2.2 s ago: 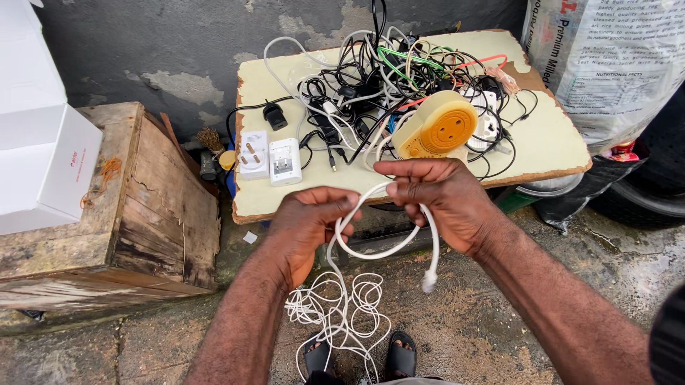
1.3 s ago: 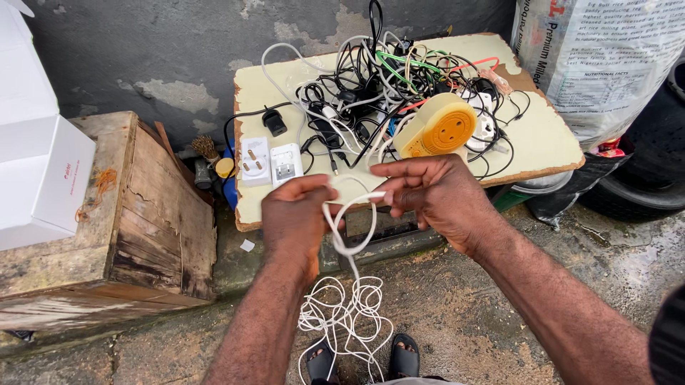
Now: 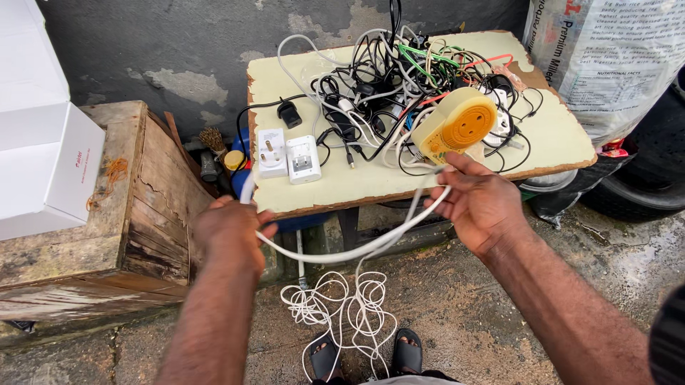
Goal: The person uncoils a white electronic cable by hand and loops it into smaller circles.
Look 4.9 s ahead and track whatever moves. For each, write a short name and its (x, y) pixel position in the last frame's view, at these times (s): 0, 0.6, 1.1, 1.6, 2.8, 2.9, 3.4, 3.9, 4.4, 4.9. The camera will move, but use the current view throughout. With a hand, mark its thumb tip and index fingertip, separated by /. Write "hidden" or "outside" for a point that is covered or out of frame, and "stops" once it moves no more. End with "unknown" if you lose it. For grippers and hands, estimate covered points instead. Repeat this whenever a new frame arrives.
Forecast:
long white cable: (348, 257) (304, 276) (335, 295) (358, 224) (350, 262) (351, 261) (352, 257) (370, 285) (333, 261) (331, 261)
left hand: (253, 203)/(235, 200) (306, 210)/(300, 215) (355, 170)/(354, 166) (283, 268)/(283, 268) (348, 223)/(354, 226) (352, 220)/(362, 230) (301, 186)/(306, 177) (356, 197)/(348, 188) (356, 190)/(350, 182) (349, 158)/(361, 182)
right hand: (451, 169)/(440, 156) (520, 116)/(514, 85) (437, 176)/(431, 144) (606, 104)/(592, 92) (537, 57)/(509, 58) (525, 69)/(501, 65) (396, 211)/(384, 210) (428, 108)/(406, 111) (416, 165)/(385, 157) (385, 186)/(377, 170)

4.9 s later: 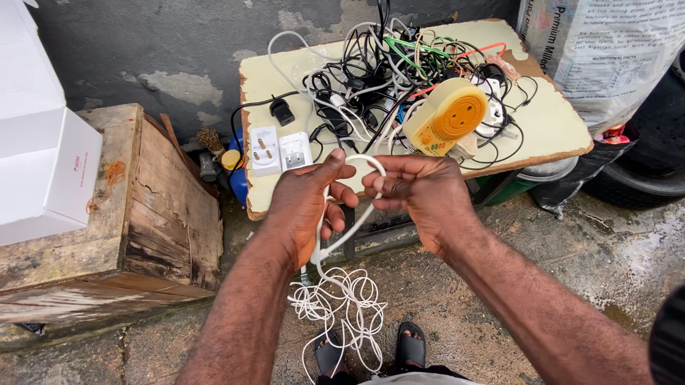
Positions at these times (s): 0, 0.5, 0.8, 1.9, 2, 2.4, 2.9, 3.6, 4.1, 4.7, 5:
long white cable: (324, 255) (320, 255) (310, 250) (336, 255) (343, 257) (337, 259) (318, 227) (320, 239) (323, 254) (339, 254) (335, 245)
left hand: (338, 151)/(354, 175) (315, 155)/(350, 180) (324, 162)/(346, 183) (327, 167)/(339, 217) (339, 172)/(335, 226) (319, 168)/(322, 213) (244, 167)/(267, 176) (295, 158)/(309, 151) (352, 172)/(350, 173) (362, 186)/(355, 172) (352, 185)/(340, 156)
right hand: (377, 178)/(369, 162) (367, 178)/(355, 152) (373, 182)/(363, 167) (380, 189)/(347, 130) (372, 207)/(330, 161) (387, 171)/(381, 166) (524, 104)/(513, 98) (447, 150)/(426, 130) (359, 216)/(349, 205) (373, 190)/(372, 170) (390, 178)/(377, 159)

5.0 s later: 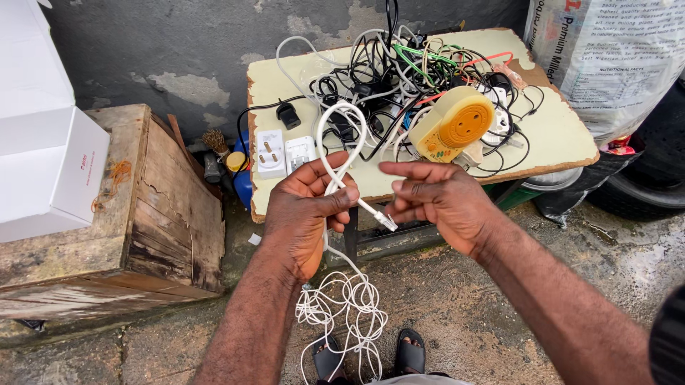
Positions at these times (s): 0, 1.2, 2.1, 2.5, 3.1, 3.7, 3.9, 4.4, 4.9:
long white cable: (337, 251) (348, 270) (328, 244) (341, 243) (354, 270) (357, 267) (360, 253) (355, 270) (362, 266)
left hand: (356, 192)/(345, 162) (369, 213)/(354, 204) (302, 174)/(304, 160) (337, 173)/(346, 163) (350, 191)/(356, 192) (379, 208)/(369, 202) (380, 230)/(378, 219) (358, 218)/(366, 208) (349, 200)/(358, 188)
right hand: (394, 185)/(382, 166) (381, 198)/(366, 180) (490, 161)/(476, 152) (403, 210)/(394, 177) (397, 203)/(391, 195) (384, 211)/(376, 185) (391, 196)/(389, 170) (389, 199)/(369, 200) (377, 219)/(355, 195)

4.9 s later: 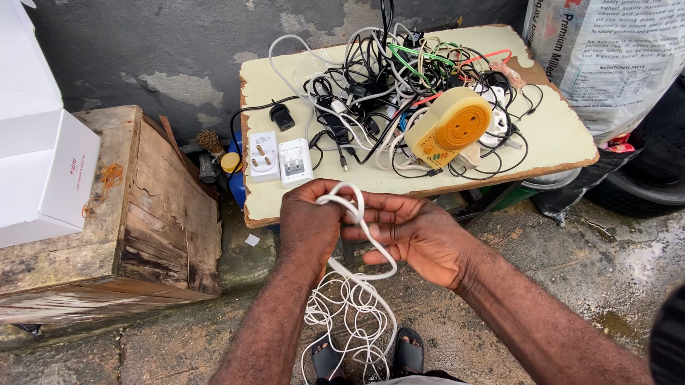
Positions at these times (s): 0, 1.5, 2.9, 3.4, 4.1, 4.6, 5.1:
long white cable: (359, 273) (359, 247) (366, 241) (366, 228) (378, 226) (362, 238) (356, 245)
left hand: (345, 205)/(354, 192) (369, 199)/(362, 204) (361, 195)/(371, 200) (362, 211)/(358, 190) (384, 208)/(372, 193) (360, 195)/(349, 184) (358, 201)/(355, 189)
right hand: (374, 225)/(351, 200) (385, 207)/(378, 196) (386, 222)/(374, 201) (397, 190)/(394, 172) (422, 164)/(426, 154) (388, 203)/(396, 188) (386, 218)/(372, 201)

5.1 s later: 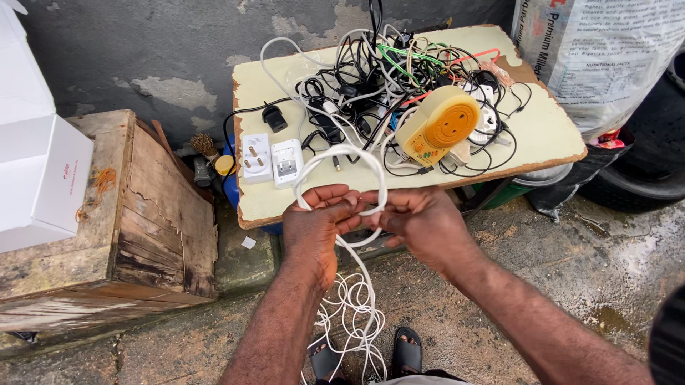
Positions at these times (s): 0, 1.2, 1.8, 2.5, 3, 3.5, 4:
long white cable: (349, 244) (359, 198) (366, 228) (356, 236) (362, 250) (354, 224) (368, 231)
left hand: (350, 200)/(347, 189) (332, 165)/(342, 159) (366, 192)/(354, 173) (336, 173)/(337, 161) (374, 193)/(369, 181) (319, 180)/(326, 172) (345, 201)/(330, 141)
right hand: (378, 217)/(364, 200) (396, 206)/(385, 191) (383, 181)/(368, 165) (409, 164)/(393, 148) (384, 185)/(369, 168) (407, 163)/(395, 141) (409, 161)/(405, 131)

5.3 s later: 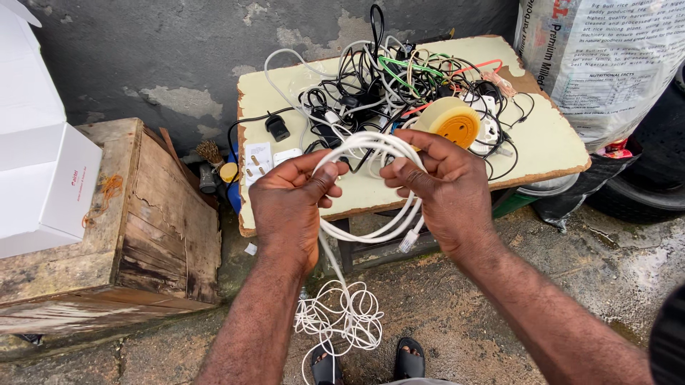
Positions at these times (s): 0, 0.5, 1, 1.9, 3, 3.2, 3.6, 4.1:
long white cable: (353, 235) (364, 245) (365, 211) (363, 258) (358, 270) (358, 274) (367, 285) (369, 277)
left hand: (335, 166)/(334, 151) (373, 185)/(365, 172) (361, 220)/(355, 210) (346, 198)/(350, 184) (345, 193)/(356, 189) (352, 196)/(361, 194) (368, 223)/(371, 204) (367, 222)/(368, 200)
right hand: (397, 161)/(394, 138) (387, 168)/(378, 156) (437, 125)/(424, 112) (375, 190)/(369, 163) (373, 198)/(360, 171) (378, 202)/(362, 183) (394, 184)/(389, 169) (394, 186)/(387, 167)

